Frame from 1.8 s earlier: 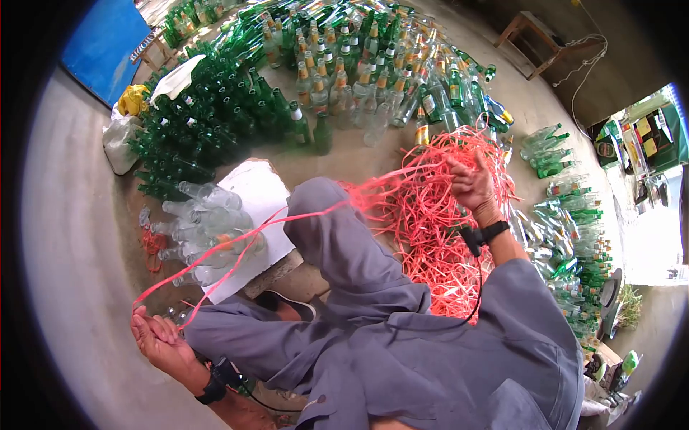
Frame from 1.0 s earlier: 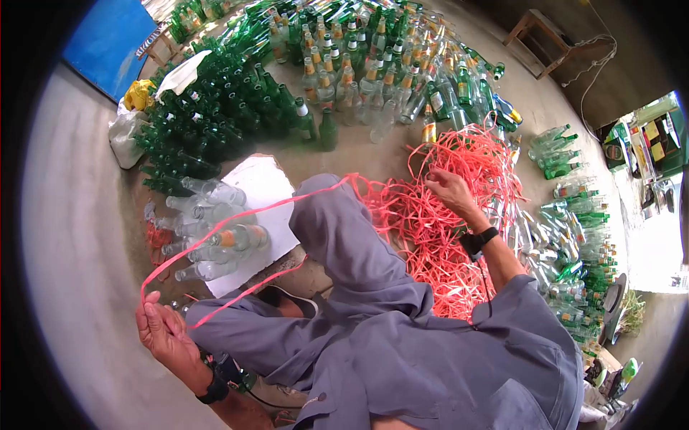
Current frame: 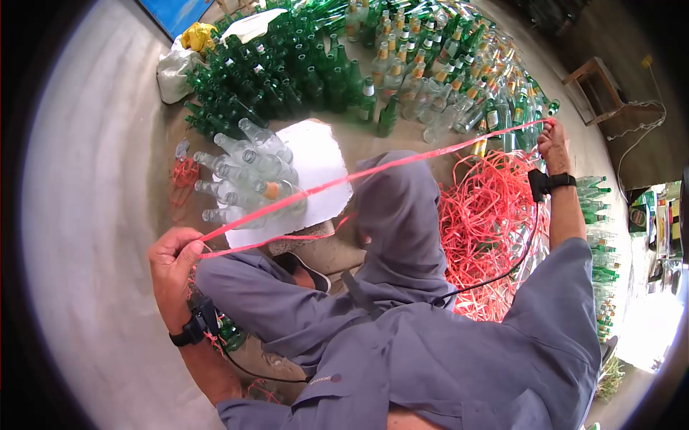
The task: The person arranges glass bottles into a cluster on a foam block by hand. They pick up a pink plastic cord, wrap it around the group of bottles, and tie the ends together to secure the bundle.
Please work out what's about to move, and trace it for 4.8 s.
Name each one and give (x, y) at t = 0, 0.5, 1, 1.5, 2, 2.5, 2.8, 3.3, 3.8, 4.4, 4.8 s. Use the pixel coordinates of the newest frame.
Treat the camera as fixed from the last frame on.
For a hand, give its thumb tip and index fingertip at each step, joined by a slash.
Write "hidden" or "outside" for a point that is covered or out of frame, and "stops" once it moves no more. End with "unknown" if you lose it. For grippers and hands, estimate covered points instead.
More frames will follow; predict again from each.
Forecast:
pink plastic cord: (361, 174) (310, 212) (323, 160) (330, 230) (285, 238) (248, 197) (237, 199) (275, 253) (252, 205) (214, 89) (288, 143)
left hand: (199, 242)/(198, 240) (303, 219)/(302, 218) (240, 242)/(242, 242) (232, 248)/(237, 250) (278, 246)/(277, 252) (185, 248)/(191, 254) (166, 244)/(173, 248) (289, 264)/(273, 229) (189, 243)/(195, 251) (163, 171)/(172, 170) (217, 217)/(223, 218)
right hand: (546, 115)/(542, 116) (343, 234)/(322, 192) (451, 80)/(445, 88) (468, 108)/(470, 113) (299, 251)/(299, 248) (329, 156)/(336, 168) (320, 156)/(327, 169) (288, 238)/(297, 245) (335, 165)/(345, 172) (280, 102)/(283, 115) (296, 147)/(300, 156)

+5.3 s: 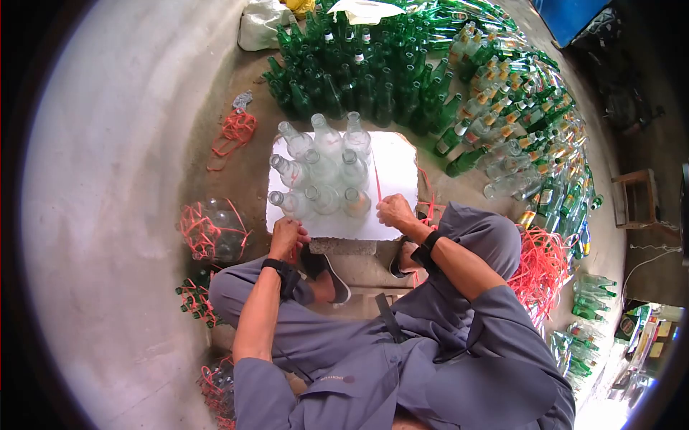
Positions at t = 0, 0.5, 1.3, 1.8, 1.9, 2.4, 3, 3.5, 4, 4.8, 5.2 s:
pink plastic cord: (378, 185) (370, 211) (382, 210) (375, 184) (375, 181) (394, 161) (387, 181) (366, 216) (345, 230) (335, 232) (327, 231)
left hand: (295, 220)/(301, 223) (303, 224)/(306, 227) (317, 231)/(320, 236) (305, 223)/(308, 228) (301, 221)/(304, 226) (280, 212)/(286, 212) (293, 219)/(296, 221) (299, 221)/(303, 226) (298, 223)/(304, 229) (308, 230)/(312, 231) (306, 229)/(310, 234)
right hand: (377, 207)/(377, 212) (359, 230)/(357, 236) (346, 236)/(347, 239) (379, 199)/(393, 194) (380, 197)/(391, 193) (391, 180)/(395, 184) (383, 211)/(387, 215) (347, 244)/(347, 251) (325, 241)/(321, 247) (299, 243)/(298, 251) (308, 247)/(306, 250)

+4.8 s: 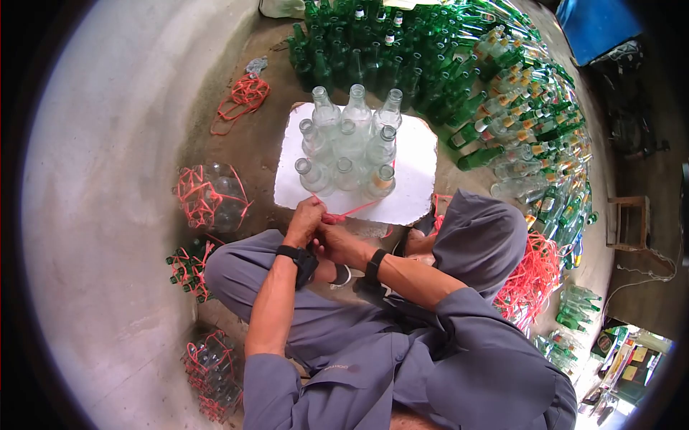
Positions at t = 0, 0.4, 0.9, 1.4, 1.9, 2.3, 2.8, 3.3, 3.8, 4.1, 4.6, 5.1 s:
pink plastic cord: (351, 211) (343, 208) (340, 205) (335, 202) (330, 203) (319, 199) (318, 200) (320, 202) (324, 205) (333, 206) (331, 206) (321, 196)
left hand: (323, 206)/(326, 207) (321, 204)/(324, 209) (317, 200)/(315, 205) (310, 195)/(313, 196) (310, 195)/(314, 201) (310, 195)/(314, 202) (312, 200)/(313, 204) (316, 204)/(313, 211) (312, 207)/(313, 215) (313, 208)/(314, 218) (313, 204)/(314, 208) (296, 186)/(293, 183)
right hand: (312, 218)/(310, 227) (321, 224)/(318, 227) (332, 212)/(329, 213) (321, 222)/(323, 230) (317, 216)/(324, 223) (321, 196)/(318, 203) (323, 194)/(318, 200) (324, 195)/(321, 201) (337, 200)/(334, 197) (340, 224)/(340, 215) (318, 211)/(311, 214) (306, 199)/(304, 205)

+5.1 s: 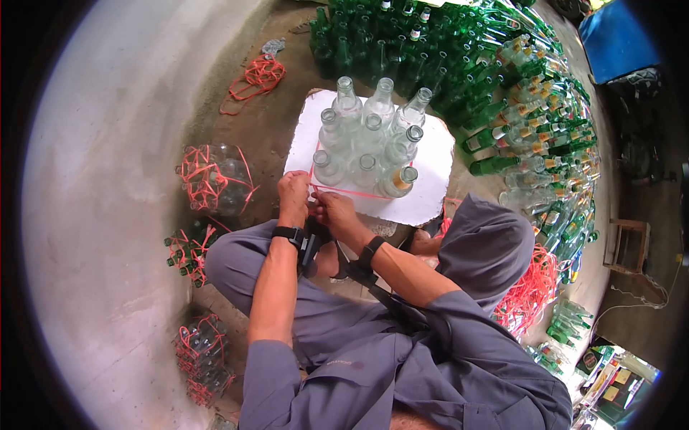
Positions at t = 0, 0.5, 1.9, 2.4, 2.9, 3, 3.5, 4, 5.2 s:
left hand: (308, 177)/(306, 173) (307, 168)/(304, 164) (310, 175)/(305, 169) (304, 173)/(299, 167) (307, 176)/(306, 170) (307, 179)/(308, 173) (320, 187)/(319, 173) (321, 185)/(322, 177) (319, 181)/(315, 182)
right hand: (318, 191)/(315, 197) (324, 193)/(321, 196) (348, 203)/(348, 207) (348, 196)/(347, 199) (347, 200)/(345, 203) (346, 199)/(344, 202) (344, 201)/(344, 203) (342, 201)/(341, 205) (350, 196)/(349, 199)

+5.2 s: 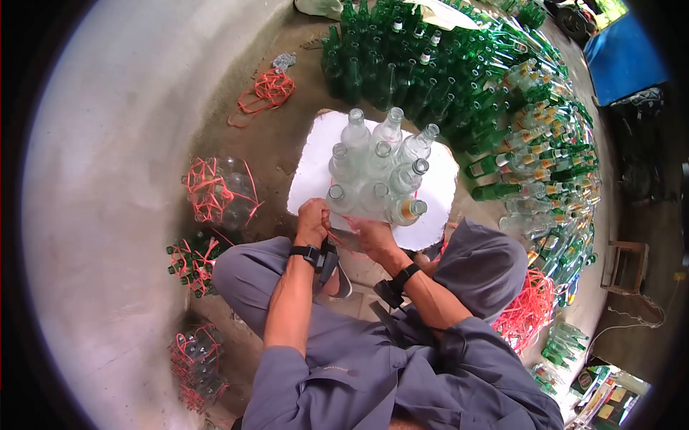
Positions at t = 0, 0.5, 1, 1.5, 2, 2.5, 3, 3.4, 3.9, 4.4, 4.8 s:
pink plastic cord: (340, 215) (340, 217) (342, 219) (340, 213) (348, 217) (330, 187) (329, 184) (329, 183) (329, 182) (340, 250) (298, 204)
left hand: (324, 204)/(320, 205) (328, 211)/(326, 216) (328, 215)/(329, 216) (327, 219)/(333, 220) (326, 221)/(333, 215) (318, 216)/(323, 219) (322, 216)/(326, 222) (321, 218)/(324, 225) (321, 215)/(326, 222) stops
right hand: (354, 220)/(354, 223) (354, 222)/(349, 219) (343, 239)/(348, 240) (325, 240)/(330, 239) (313, 234)/(315, 232) (312, 218)/(311, 216) (311, 218)/(310, 215) (307, 217)/(311, 216) (308, 212)/(311, 212) (292, 192)/(295, 194) (311, 205)/(314, 203)

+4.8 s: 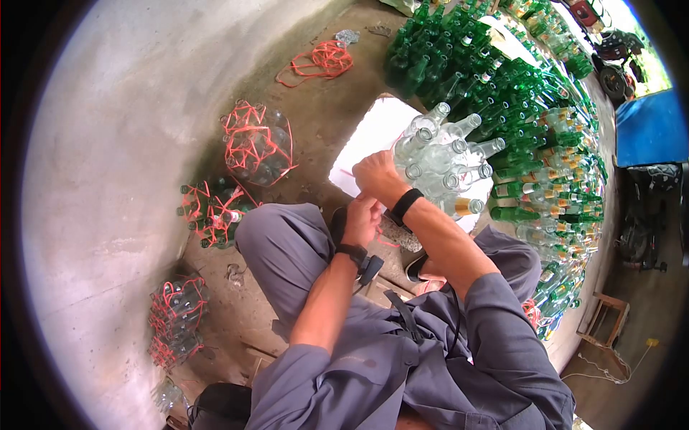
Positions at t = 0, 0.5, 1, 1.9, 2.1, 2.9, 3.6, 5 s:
pink plastic cord: (350, 174) (379, 223) (355, 199) (347, 181) (347, 183) (359, 196) (382, 188) (385, 198)
right hand: (364, 179)/(365, 178) (352, 173)/(355, 173) (362, 177)/(362, 177) (359, 182)/(359, 181) (359, 184)/(360, 180) (358, 181)/(358, 179) (370, 212)/(368, 202) (387, 201)/(386, 205)

